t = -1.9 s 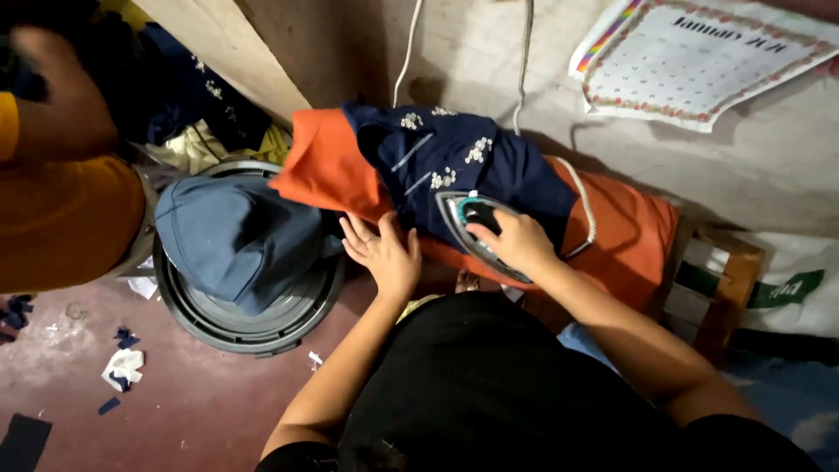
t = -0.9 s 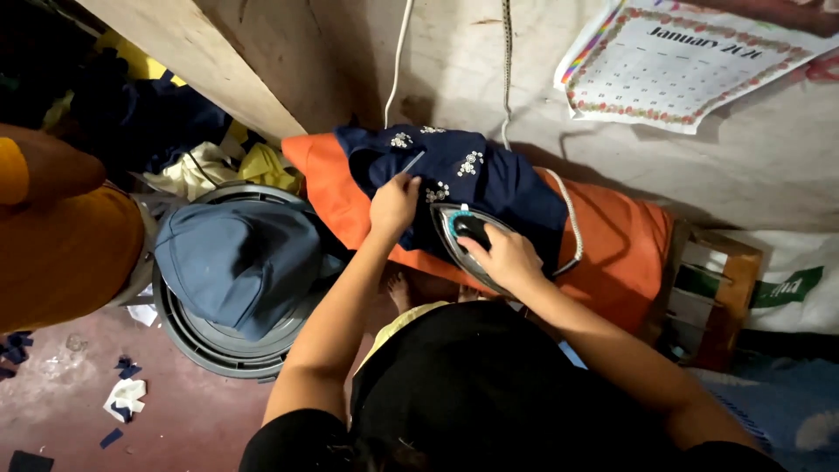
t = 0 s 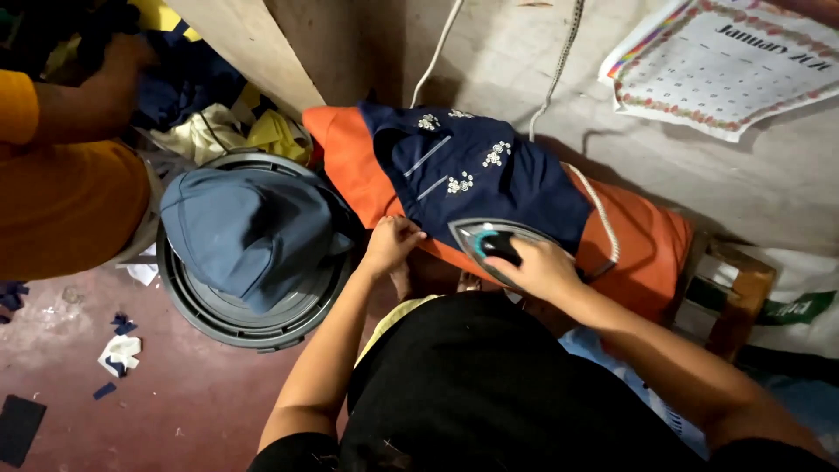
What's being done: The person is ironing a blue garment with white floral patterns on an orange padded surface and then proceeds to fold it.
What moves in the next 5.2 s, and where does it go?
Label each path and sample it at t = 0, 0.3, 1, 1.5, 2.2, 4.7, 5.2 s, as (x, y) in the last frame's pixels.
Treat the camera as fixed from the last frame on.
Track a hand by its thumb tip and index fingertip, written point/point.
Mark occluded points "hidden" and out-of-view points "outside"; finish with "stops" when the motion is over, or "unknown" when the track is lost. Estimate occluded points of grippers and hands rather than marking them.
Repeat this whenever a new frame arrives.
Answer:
steam iron with teal dial: (501, 249) (484, 240) (528, 249) (541, 223) (585, 238) hidden hidden
navy garment with white flowers: (472, 173) (473, 174) (476, 179) (468, 178) (475, 182) (374, 182) (315, 336)
left hand: (425, 236)/(421, 232) (424, 235)/(418, 232) (421, 232)/(416, 230) (425, 228)/(419, 228) (428, 228)/(420, 225) (372, 179)/(275, 85) (225, 339)/(272, 265)
right hand: (489, 262)/(520, 261) (467, 249)/(496, 246) (521, 255)/(544, 260) (544, 204)/(552, 211) (604, 206)/(606, 228) unknown

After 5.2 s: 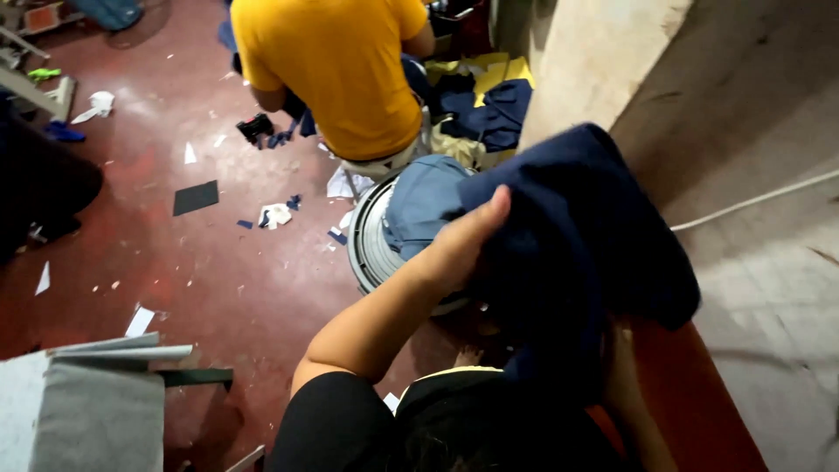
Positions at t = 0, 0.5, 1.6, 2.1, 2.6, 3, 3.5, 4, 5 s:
navy garment with white flowers: (577, 249) (549, 286) (553, 298) (548, 302) (556, 291) (543, 329) (539, 342) (556, 318) (556, 317)
left hand: (533, 209)/(552, 212) (444, 202)/(523, 233) (494, 224)/(545, 296) (485, 217)/(543, 292) (491, 218)/(518, 248) (491, 287)/(460, 271) (541, 319)/(539, 320) (526, 269)/(514, 277) (550, 277)/(537, 279)

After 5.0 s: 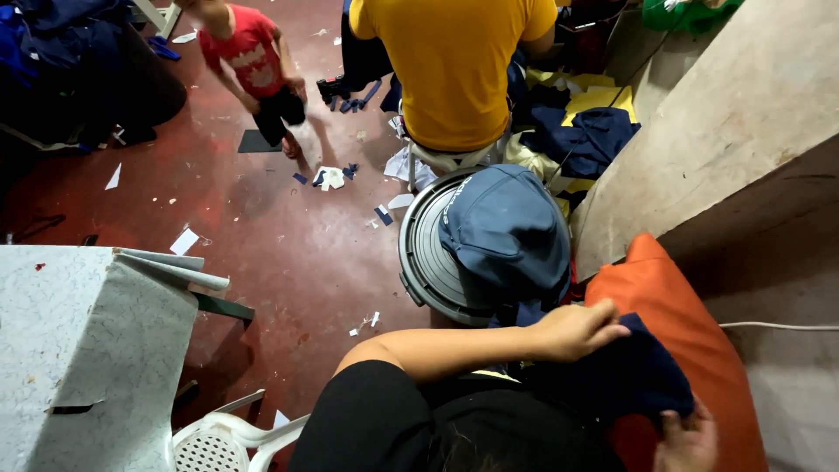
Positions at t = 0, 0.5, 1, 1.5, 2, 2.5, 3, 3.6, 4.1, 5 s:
navy garment with white flowers: (610, 370) (615, 362) (638, 376) (604, 389) (640, 440) (658, 451) (652, 441) (673, 446) stops
left hand: (626, 332)/(606, 328) (654, 351)/(637, 345) (666, 303)/(641, 311) (618, 335)/(607, 324) (670, 392)/(669, 395) (679, 399)/(676, 390) (682, 403)/(671, 389) (696, 407)/(686, 393) stops
right hand: (667, 407)/(693, 398) (625, 399)/(630, 384) (695, 426)/(695, 426) (666, 453)/(663, 459) outside outside outside outside outside outside

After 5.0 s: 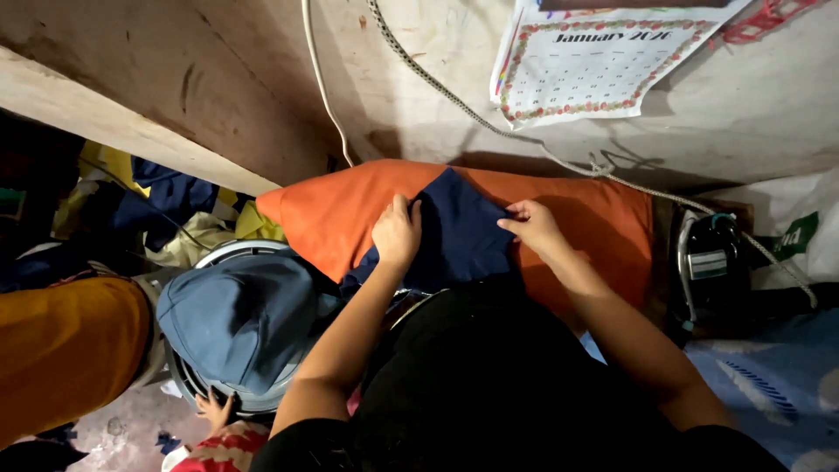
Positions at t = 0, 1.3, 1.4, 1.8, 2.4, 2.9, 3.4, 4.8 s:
navy garment with white flowers: (452, 233) (453, 240) (447, 238) (450, 234) (449, 239) (440, 239) (438, 242) (443, 235)
red spray bottle with black nozzle: hidden hidden hidden (675, 337) (605, 300) (516, 281) (508, 275) (497, 296)
right hand: (500, 221)/(508, 209) (500, 230)/(521, 191) (549, 225)/(575, 194) (651, 332)/(699, 342) (612, 273)/(629, 255) (468, 251)/(478, 244) (464, 243)/(473, 247) (445, 285)/(449, 277)

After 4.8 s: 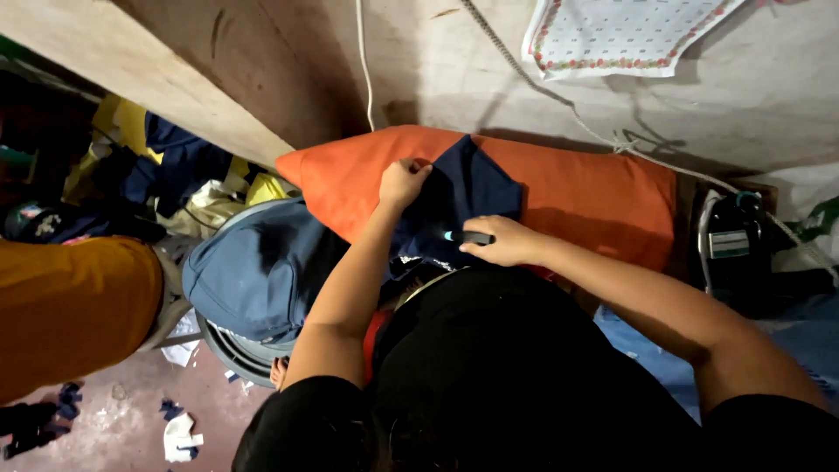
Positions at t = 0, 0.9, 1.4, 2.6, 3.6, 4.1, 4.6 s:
navy garment with white flowers: (459, 203) (461, 209) (460, 210) (467, 215) (497, 218) stops
red spray bottle with black nozzle: (514, 260) (571, 266) (693, 313) hidden hidden hidden hidden
left hand: (431, 169)/(422, 175) (430, 168)/(421, 175) (426, 169)/(415, 182) (434, 173)/(423, 182) (485, 169)/(469, 169) (477, 166)/(470, 167) (477, 155)/(467, 161)
right hand: (461, 247)/(466, 240) (531, 239)/(537, 243) (713, 279)/(727, 281) (518, 207)/(526, 195) (634, 195)/(661, 182) (744, 219)/(745, 247) unknown

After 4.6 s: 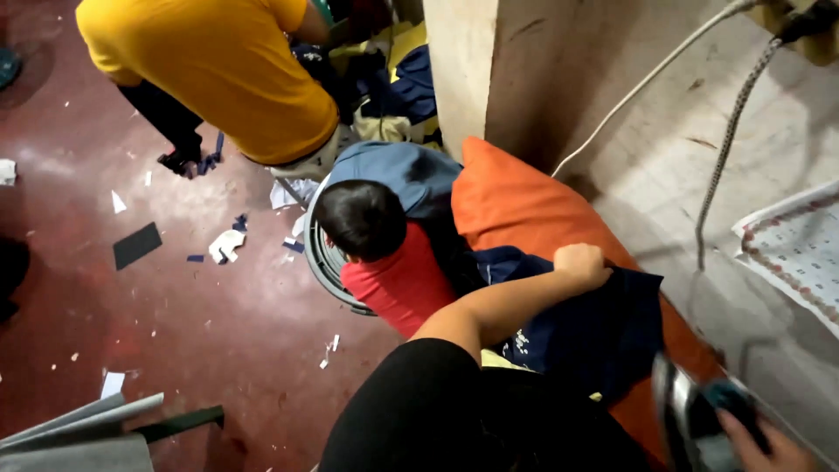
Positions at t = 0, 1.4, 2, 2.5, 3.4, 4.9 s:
steam iron with teal dial: hidden (653, 346) (631, 356) (626, 300) (629, 350) (599, 342)
navy garment with white flowers: (583, 328) (564, 324) (555, 321) (556, 329) (566, 316) (559, 309)
left hand: (611, 270)/(598, 267) (586, 266)/(571, 265) (581, 266)/(571, 266) (584, 263)/(573, 264) (583, 261)/(571, 261) (545, 266)/(535, 261)

